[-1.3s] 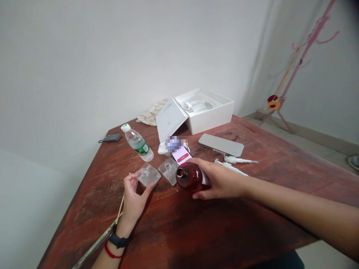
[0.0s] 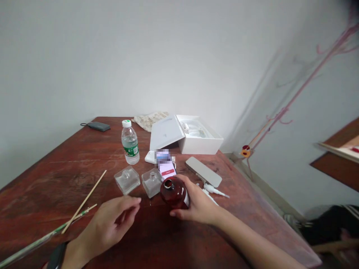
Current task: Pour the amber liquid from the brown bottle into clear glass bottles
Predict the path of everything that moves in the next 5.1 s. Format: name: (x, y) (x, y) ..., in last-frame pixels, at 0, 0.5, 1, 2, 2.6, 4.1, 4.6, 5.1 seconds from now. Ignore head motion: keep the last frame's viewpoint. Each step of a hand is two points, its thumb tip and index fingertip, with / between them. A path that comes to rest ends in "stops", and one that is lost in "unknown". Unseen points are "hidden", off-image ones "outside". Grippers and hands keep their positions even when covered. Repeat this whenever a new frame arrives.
left hand: (135, 209)/(141, 202) (143, 224)/(148, 231) (144, 223)/(148, 229) (144, 226)/(146, 231) (144, 227)/(147, 232) (142, 217)/(151, 211) (141, 210)/(147, 199) (139, 206)/(145, 201)
right hand: (170, 219)/(170, 179) (172, 214)/(173, 177) (173, 212)/(173, 177) (172, 211)/(174, 178) (172, 213)/(174, 177) (172, 213)/(174, 177) (172, 217)/(173, 177) (171, 222)/(172, 182)

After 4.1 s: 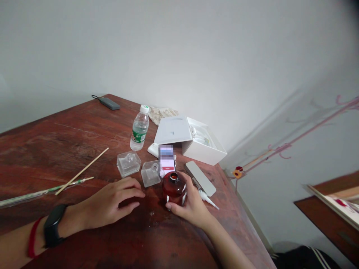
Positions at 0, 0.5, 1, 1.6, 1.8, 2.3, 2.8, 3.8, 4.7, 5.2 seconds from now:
brown bottle: (174, 189) (175, 192) (174, 194) (173, 199) (173, 199) (177, 197) (178, 194) (176, 194) (177, 187) (177, 187)
square clear glass bottle: (151, 174) (151, 174) (153, 175) (152, 182) (152, 182) (151, 183) (150, 182) (149, 182) (143, 189) (142, 189)
left hand: (136, 202)/(145, 199) (136, 195)/(144, 186) (136, 191)/(142, 188) (136, 192)/(143, 190) (136, 193)/(142, 190) (135, 195)/(148, 178) (137, 191)/(147, 179) (143, 188)/(144, 182) (142, 195)/(141, 179) (138, 198)/(144, 180)
right hand: (165, 206)/(175, 174) (165, 210)/(174, 174) (164, 215)/(172, 178) (165, 226)/(168, 181) (165, 228)/(168, 182) (169, 223)/(173, 180) (170, 218)/(176, 178) (164, 215)/(177, 178) (166, 204)/(178, 173) (166, 204)/(177, 173)

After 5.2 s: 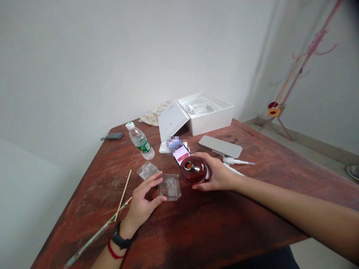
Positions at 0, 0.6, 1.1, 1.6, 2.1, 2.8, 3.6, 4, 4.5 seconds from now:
left hand: (166, 197)/(164, 181) (168, 198)/(167, 177) (168, 196)/(165, 175) (170, 198)/(164, 172) (172, 201)/(165, 173) stops
right hand: (193, 189)/(188, 158) (193, 191)/(187, 160) (193, 187)/(186, 159) (193, 181)/(186, 155) (196, 184)/(187, 155) (197, 179)/(196, 151) (195, 179)/(194, 150) (196, 177)/(194, 148) (196, 177)/(191, 154)

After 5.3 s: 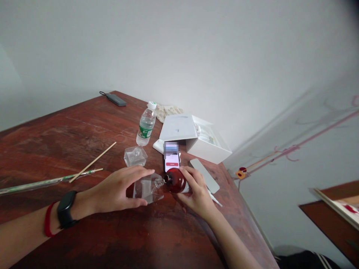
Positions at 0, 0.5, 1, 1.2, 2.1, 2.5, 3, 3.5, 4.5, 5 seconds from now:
left hand: (147, 203)/(154, 173) (147, 203)/(154, 173) (147, 203)/(156, 173) (147, 203)/(156, 174) (146, 203)/(156, 174) (146, 203)/(157, 174) (146, 203)/(156, 174) (146, 204)/(155, 175) (147, 206)/(156, 185) (148, 206)/(156, 184)

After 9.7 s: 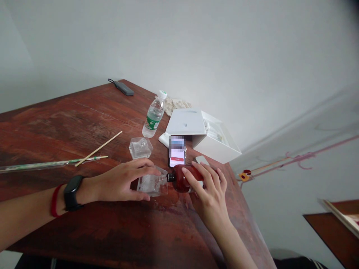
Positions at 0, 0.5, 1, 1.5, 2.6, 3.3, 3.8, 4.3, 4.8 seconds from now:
brown bottle: (188, 178) (189, 178) (188, 179) (188, 178) (185, 171) stops
left hand: (151, 199)/(163, 176) (151, 199)/(163, 176) (151, 199)/(164, 176) (151, 199)/(163, 176) (149, 191)/(160, 170) stops
right hand: (193, 184)/(183, 171) (193, 184)/(183, 171) (193, 183)/(183, 171) (189, 185)/(183, 171) (189, 175)/(179, 161) stops

